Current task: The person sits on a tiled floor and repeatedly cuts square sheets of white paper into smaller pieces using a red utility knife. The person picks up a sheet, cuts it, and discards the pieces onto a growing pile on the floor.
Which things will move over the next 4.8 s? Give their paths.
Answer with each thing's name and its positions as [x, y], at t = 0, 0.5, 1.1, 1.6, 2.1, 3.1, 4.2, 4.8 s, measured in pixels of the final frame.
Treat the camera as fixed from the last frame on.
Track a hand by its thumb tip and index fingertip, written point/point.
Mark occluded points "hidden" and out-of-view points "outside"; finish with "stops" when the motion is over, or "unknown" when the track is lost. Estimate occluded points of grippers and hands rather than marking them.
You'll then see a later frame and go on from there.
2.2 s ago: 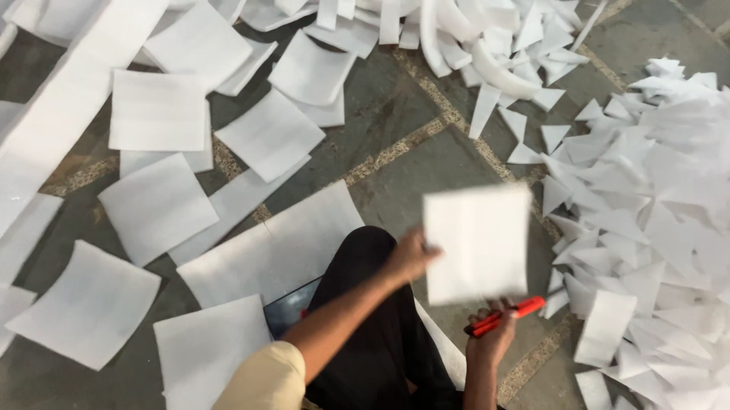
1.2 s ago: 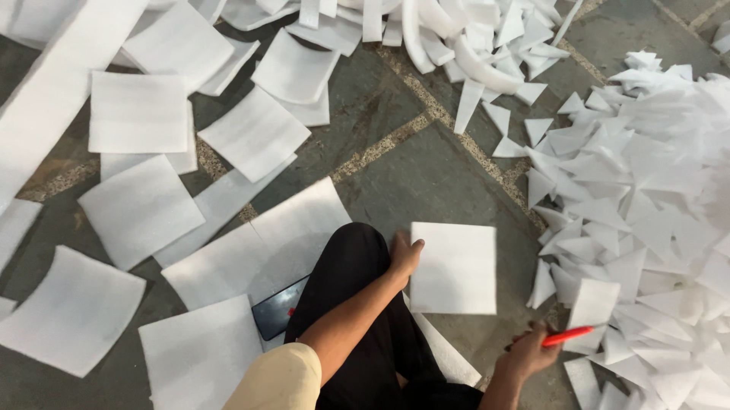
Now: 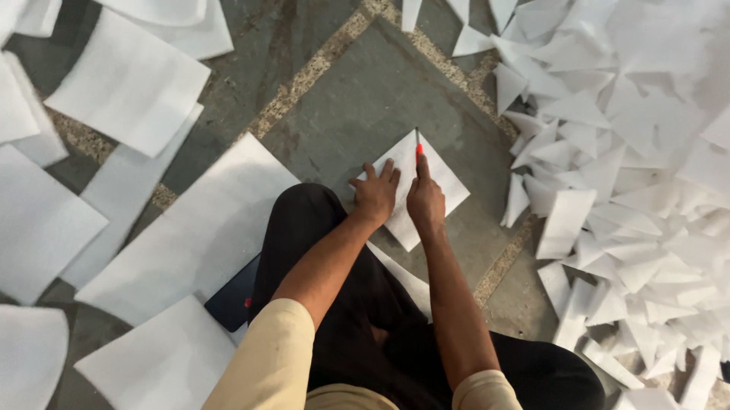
red utility knife: [420, 156] [418, 200] [420, 263] [423, 159] [417, 185] [417, 172] [409, 260] [415, 166]
left hand: [389, 197]/[396, 168] [390, 200]/[398, 170] [389, 200]/[393, 181] [389, 208]/[397, 167] [390, 209]/[396, 166] [391, 215]/[396, 168] [389, 194]/[394, 177] [389, 194]/[399, 165]
right hand: [415, 179]/[423, 153] [418, 220]/[421, 196] [420, 291]/[430, 261] [420, 185]/[429, 159] [416, 204]/[420, 181] [414, 197]/[422, 172] [409, 285]/[418, 257] [413, 189]/[420, 164]

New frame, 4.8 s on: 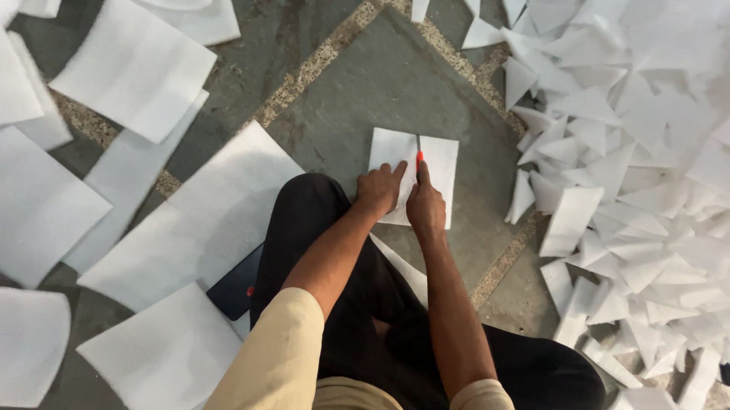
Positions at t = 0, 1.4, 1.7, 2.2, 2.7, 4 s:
white square foam sheet: [412, 178] [435, 226] [431, 217] [436, 228] [428, 267] [413, 290]
red utility knife: [420, 163] [486, 235] [454, 229] [466, 233] [460, 263] [441, 249]
left hand: [391, 190]/[403, 162] [420, 205]/[405, 173] [446, 226]/[437, 202] [439, 219]/[438, 198] [436, 254]/[442, 235] [418, 320]/[440, 253]
right hand: [417, 186]/[425, 161] [465, 238]/[461, 238] [440, 234]/[434, 231] [437, 243]/[436, 232] [434, 272]/[461, 252] [440, 260]/[435, 254]

